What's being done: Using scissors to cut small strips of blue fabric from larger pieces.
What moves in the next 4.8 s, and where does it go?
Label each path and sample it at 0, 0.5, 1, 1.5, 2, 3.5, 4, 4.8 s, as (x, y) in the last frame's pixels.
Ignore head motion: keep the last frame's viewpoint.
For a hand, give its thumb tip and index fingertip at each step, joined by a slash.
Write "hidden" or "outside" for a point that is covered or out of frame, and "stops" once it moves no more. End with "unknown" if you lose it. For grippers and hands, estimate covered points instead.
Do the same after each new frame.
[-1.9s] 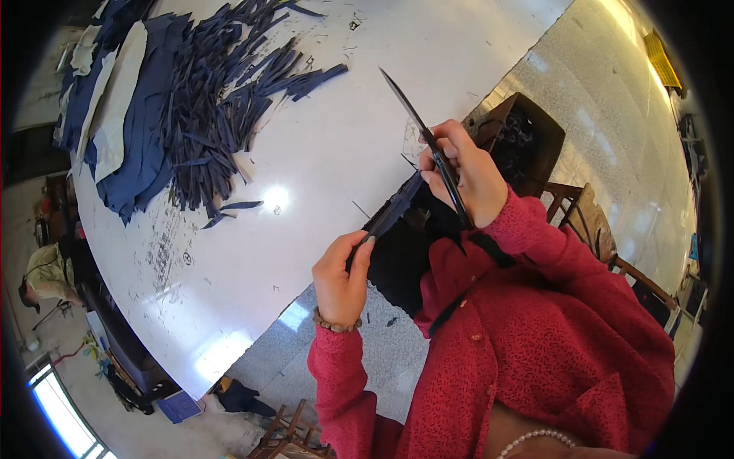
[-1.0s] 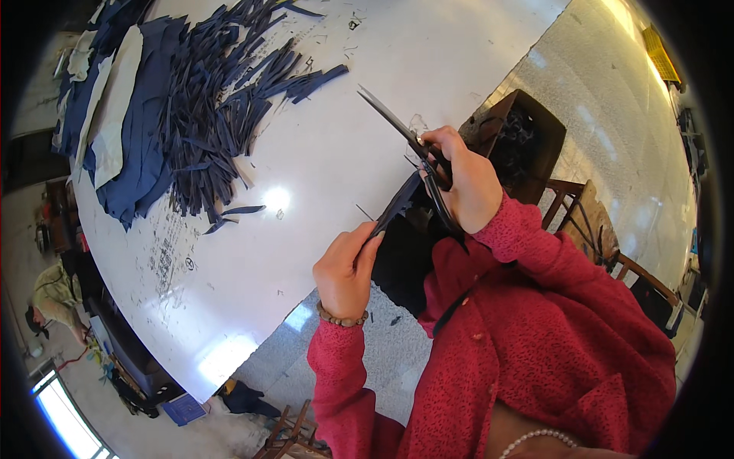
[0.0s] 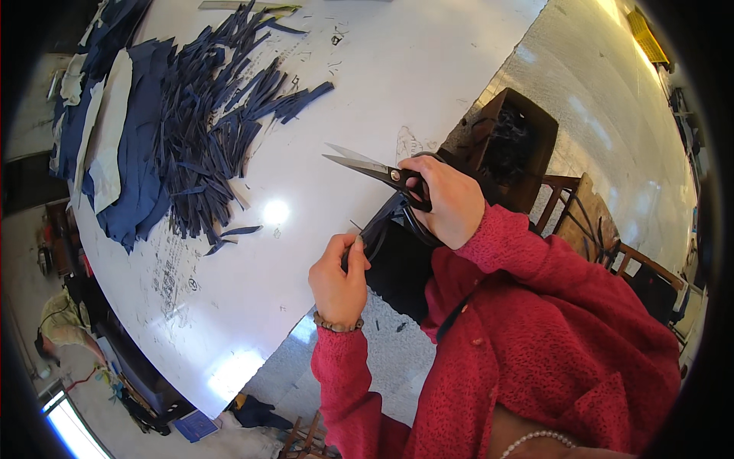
large black-handled scissors: (396, 177) (414, 221) (414, 212) (415, 210) (405, 120) (387, 88) stops
bundle of long blue fabric strips: (380, 218) (381, 221) (379, 216) (379, 213) (382, 208) (412, 215) stops
left hand: (356, 243)/(359, 245) (355, 240)/(359, 244) (353, 242)/(358, 244) (353, 243)/(358, 244) (357, 240)/(361, 242) (406, 259)/(411, 251) (403, 258)/(402, 252) (401, 256)/(410, 249)
right hand: (412, 198)/(406, 165) (424, 247)/(421, 218) (426, 235)/(428, 213) (424, 241)/(426, 216) (441, 147)/(432, 110) (412, 243)/(403, 225) (409, 246)/(404, 226) (411, 232)/(405, 229)

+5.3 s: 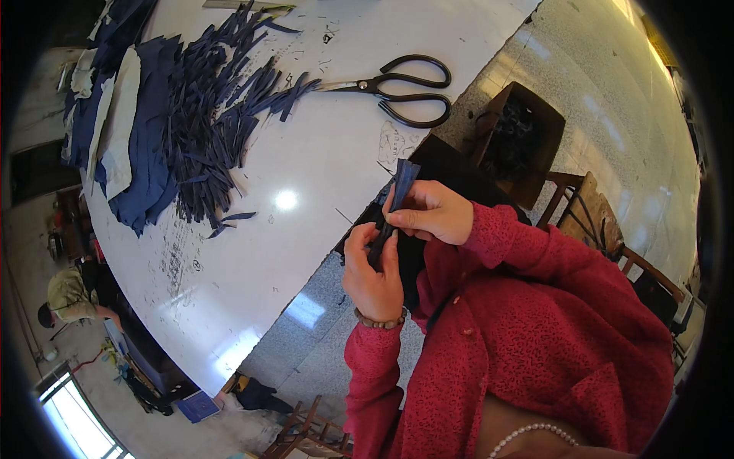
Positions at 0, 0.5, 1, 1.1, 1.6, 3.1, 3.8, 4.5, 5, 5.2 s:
bundle of long blue fabric strips: (397, 200) (393, 199) (394, 200) (394, 203) (383, 216) (386, 217) (363, 215) (365, 200) (364, 205) (362, 205)
left hand: (385, 239)/(369, 228) (382, 234)/(381, 225) (382, 240)/(376, 231) (383, 242)/(377, 231) (379, 243)/(379, 231) (371, 246)/(372, 235) (339, 242)/(343, 238) (341, 229)/(344, 230) stops
right hand: (390, 219)/(388, 217) (389, 217)/(382, 220) (386, 216)/(385, 210) (390, 213)/(390, 213) (391, 214)/(394, 208) (400, 203)/(401, 187) (388, 189)/(393, 178) (399, 214)/(397, 206) (396, 240)/(388, 218) (394, 237)/(385, 215)

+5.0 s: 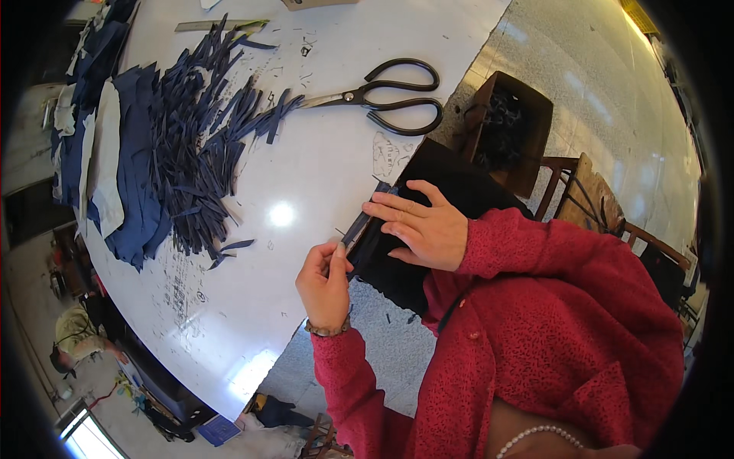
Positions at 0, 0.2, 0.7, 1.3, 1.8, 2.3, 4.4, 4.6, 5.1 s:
large black-handled scissors: (356, 96) (356, 96) (357, 97) (375, 93) (415, 268) (405, 262) (408, 168) (398, 189) (410, 161)
bundle of long blue fabric strips: (364, 220) (362, 220) (366, 212) (366, 211) (368, 214) (367, 215) (384, 226) (390, 234) (379, 231)
left hand: (340, 249)/(343, 249) (340, 249)/(343, 249) (341, 246)/(343, 248) (342, 245)/(344, 247) (343, 244)/(347, 245) (343, 242)/(347, 243) (370, 237)/(376, 232) (387, 241)/(390, 236) (358, 266)/(358, 258)
right hand: (400, 252)/(390, 230) (397, 249)/(387, 228) (409, 105)/(398, 88) (425, 93)/(391, 68) (433, 299)/(426, 268) (418, 290)/(419, 266) (410, 227)/(403, 180) (404, 235)/(391, 193) (407, 199)/(402, 160)

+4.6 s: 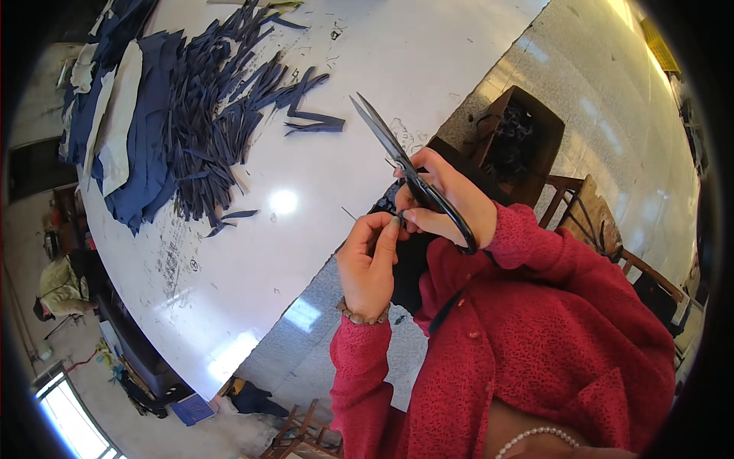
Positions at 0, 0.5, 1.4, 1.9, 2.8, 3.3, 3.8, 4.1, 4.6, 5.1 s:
large black-handled scissors: (409, 173) (424, 149) (409, 210) (410, 209) (406, 247) (394, 249) (393, 246) (393, 247) (443, 156) (410, 170)
bundle of long blue fabric strips: (396, 217) (385, 213) (372, 198) (372, 197) (374, 197) (374, 200) (356, 228) (339, 231) (333, 211) (395, 206)
left hand: (392, 224)/(395, 219) (359, 248)/(360, 240) (345, 227)/(347, 228) (345, 228)/(347, 227) (346, 226)/(350, 225) (347, 226)/(350, 225) (347, 225)/(350, 224) (333, 232)/(337, 230) (311, 167)/(316, 165) (393, 214)/(397, 211)
right hand: (410, 219)/(402, 177) (416, 185)/(416, 146) (416, 237)/(420, 209) (418, 239)/(424, 213) (411, 282)/(417, 251) (388, 278)/(398, 253) (386, 268)/(403, 255) (401, 282)/(403, 250) (435, 199)/(436, 160) (406, 209)/(403, 170)

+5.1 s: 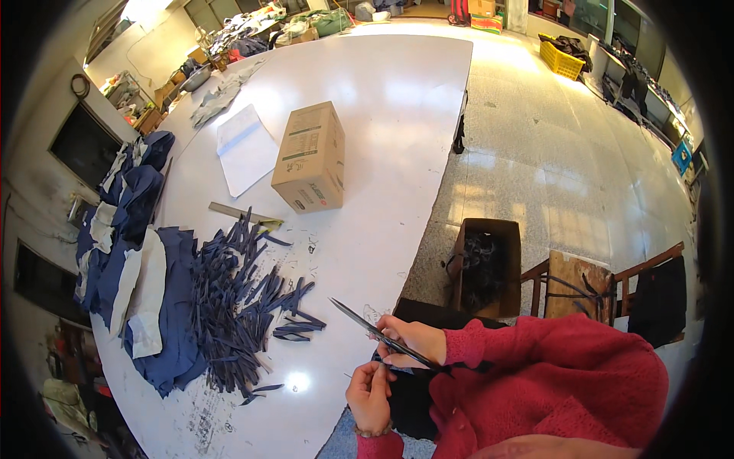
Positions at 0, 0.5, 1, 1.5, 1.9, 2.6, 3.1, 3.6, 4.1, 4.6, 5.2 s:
large black-handled scissors: (382, 336) (381, 329) (377, 321) (390, 366) (396, 363) (404, 384) (397, 391) (391, 390) (388, 388) (397, 321) (382, 333)
bundle of long blue fabric strips: (380, 363) (373, 365) (366, 363) (366, 361) (366, 363) (367, 361) (368, 361) (368, 362) (356, 384) (337, 376) (381, 366)
bunch of short blue fabric strips: hidden hidden hidden hidden hidden hidden hidden hidden (358, 347) (344, 340) (337, 338)
left hand: (380, 368)/(383, 366) (358, 394)/(360, 391) (352, 387)/(354, 387) (353, 386)/(353, 386) (352, 386)/(354, 385) (352, 386)/(354, 385) (353, 384)/(355, 383) (353, 384)/(355, 384) (349, 384)/(352, 384) (322, 350)/(325, 349) (381, 374)/(383, 372)
right hand: (387, 362)/(378, 338) (382, 348)/(375, 327) (384, 343)/(378, 319) (399, 386)/(397, 364) (397, 381)/(402, 371) (416, 405)/(414, 386) (404, 408)/(406, 396) (391, 407)/(398, 393) (388, 407)/(397, 394) (405, 348)/(403, 334) (390, 366)/(376, 342)

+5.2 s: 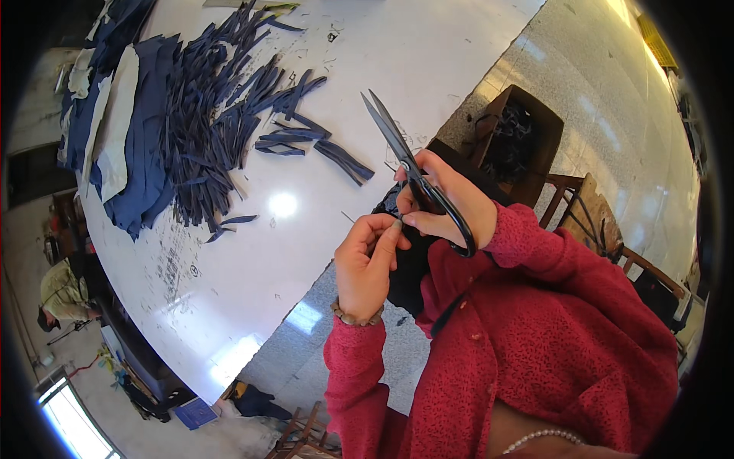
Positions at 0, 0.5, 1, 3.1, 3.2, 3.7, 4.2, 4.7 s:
large black-handled scissors: (412, 169) (410, 149) (414, 173) (395, 251) (395, 251) (427, 228) (435, 149) (415, 167)
bundle of long blue fabric strips: (396, 216) (377, 209) (376, 201) (373, 206) (373, 206) (367, 232) (361, 184) (396, 225)
left hand: (392, 228)/(396, 224) (348, 237)/(350, 235) (347, 232)/(349, 231) (348, 230)/(353, 230) (348, 230)/(353, 230) (359, 231)/(363, 228) (352, 180)/(358, 180) (387, 238)/(390, 233)
right hand: (411, 221)/(399, 179) (412, 182)/(412, 149) (418, 205)/(419, 171) (387, 274)/(400, 263) (387, 274)/(400, 263) (434, 264)/(426, 241) (430, 204)/(427, 168) (413, 217)/(405, 178)

